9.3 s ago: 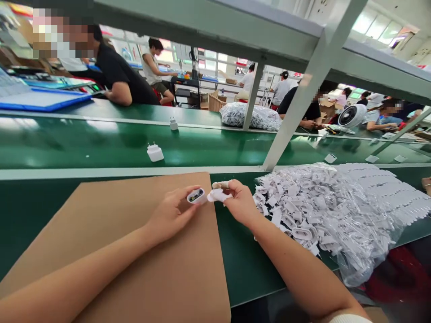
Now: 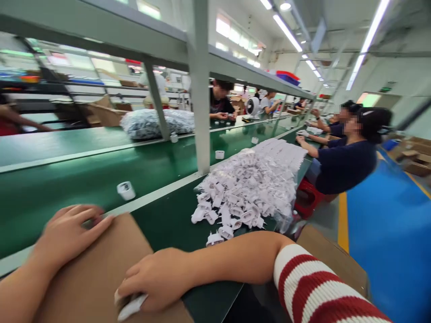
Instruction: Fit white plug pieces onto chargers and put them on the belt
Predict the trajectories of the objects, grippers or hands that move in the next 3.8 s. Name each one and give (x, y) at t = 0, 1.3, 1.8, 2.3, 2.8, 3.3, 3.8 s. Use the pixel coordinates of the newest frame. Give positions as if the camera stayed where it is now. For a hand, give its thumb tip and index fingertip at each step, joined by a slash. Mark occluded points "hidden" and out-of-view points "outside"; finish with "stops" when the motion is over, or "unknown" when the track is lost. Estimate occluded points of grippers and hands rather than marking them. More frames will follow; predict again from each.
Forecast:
white charger body: (126, 190) (72, 204) (137, 279) (136, 279) (124, 291) (124, 291) (130, 284)
white plug piece: (131, 308) (176, 209) (172, 221) (175, 235) (166, 258) (164, 258) (162, 253)
left hand: (113, 212)/(103, 225) (93, 209)/(99, 203) (134, 297)/(144, 305) (138, 287)/(140, 275) (134, 287)/(140, 283) (134, 286)/(140, 282) (138, 284)/(140, 278)
right hand: (131, 306)/(123, 303) (169, 223)/(162, 205) (150, 235)/(133, 237) (164, 245)/(151, 256) (142, 269)/(135, 286) (141, 268)/(138, 285) (143, 265)/(131, 268)

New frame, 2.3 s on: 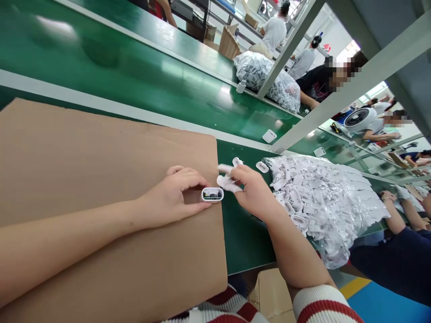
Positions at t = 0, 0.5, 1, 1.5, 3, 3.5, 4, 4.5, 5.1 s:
white charger body: (212, 195) (204, 196) (203, 196) (205, 194) hidden hidden (121, 88) stops
white plug piece: (225, 182) (215, 192) (214, 191) (211, 185) hidden hidden (116, 75) stops
white charger body: (269, 136) (269, 136) (269, 136) (269, 136) hidden hidden (200, 186) stops
white plug piece: (238, 162) (238, 162) (238, 162) (238, 162) hidden hidden (215, 171) (208, 182) (208, 182)
right hand: (232, 187)/(221, 187) (224, 194)/(217, 202) (223, 193)/(219, 203) (222, 191)/(215, 186) unknown

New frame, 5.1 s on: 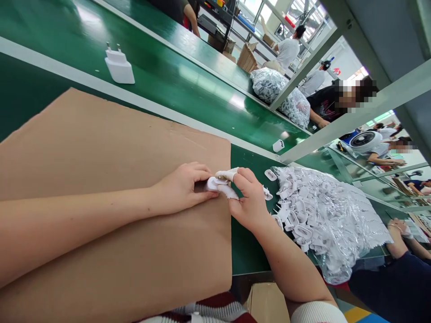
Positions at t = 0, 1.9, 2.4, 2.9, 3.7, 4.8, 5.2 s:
white charger body: (211, 186) hidden hidden (59, 29) stops
white plug piece: (217, 183) hidden hidden (55, 13) stops
white charger body: (278, 145) (278, 145) (263, 161) (238, 187) (217, 183) (214, 190) (198, 104)
white plug piece: (267, 193) hidden hidden (251, 180) (224, 179) (221, 186) (199, 97)
right hand: (231, 190)/(219, 183) (242, 187)/(242, 194) unknown

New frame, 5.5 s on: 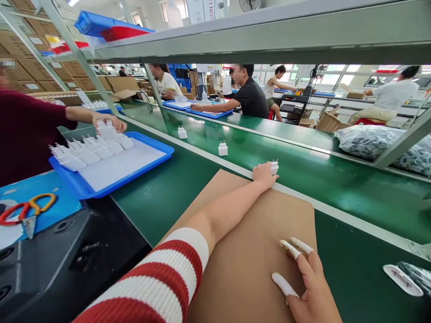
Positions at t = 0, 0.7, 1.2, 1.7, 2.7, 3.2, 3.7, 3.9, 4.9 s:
white charger body: (273, 169) (197, 141) stops
white plug piece: (274, 163) (199, 137) stops
left hand: (279, 175)/(272, 164) (315, 211)/(303, 210) (305, 208)/(300, 207) stops
right hand: (282, 270)/(281, 244) (285, 276)/(275, 260) (287, 283)/(277, 263) (288, 279)/(276, 262) stops

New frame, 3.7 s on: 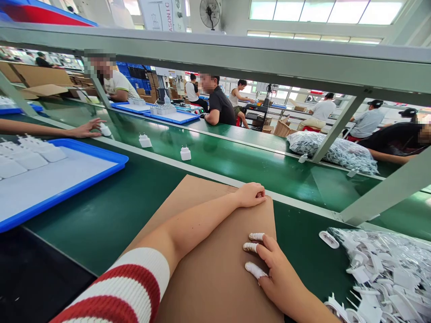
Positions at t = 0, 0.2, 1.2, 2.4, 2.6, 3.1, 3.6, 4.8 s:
right hand: (252, 264)/(243, 251) (251, 263)/(243, 251) (251, 263)/(243, 251) (252, 264)/(243, 250) (252, 264)/(243, 251) (252, 263)/(243, 251) (252, 264)/(243, 251) (325, 243)/(318, 228)

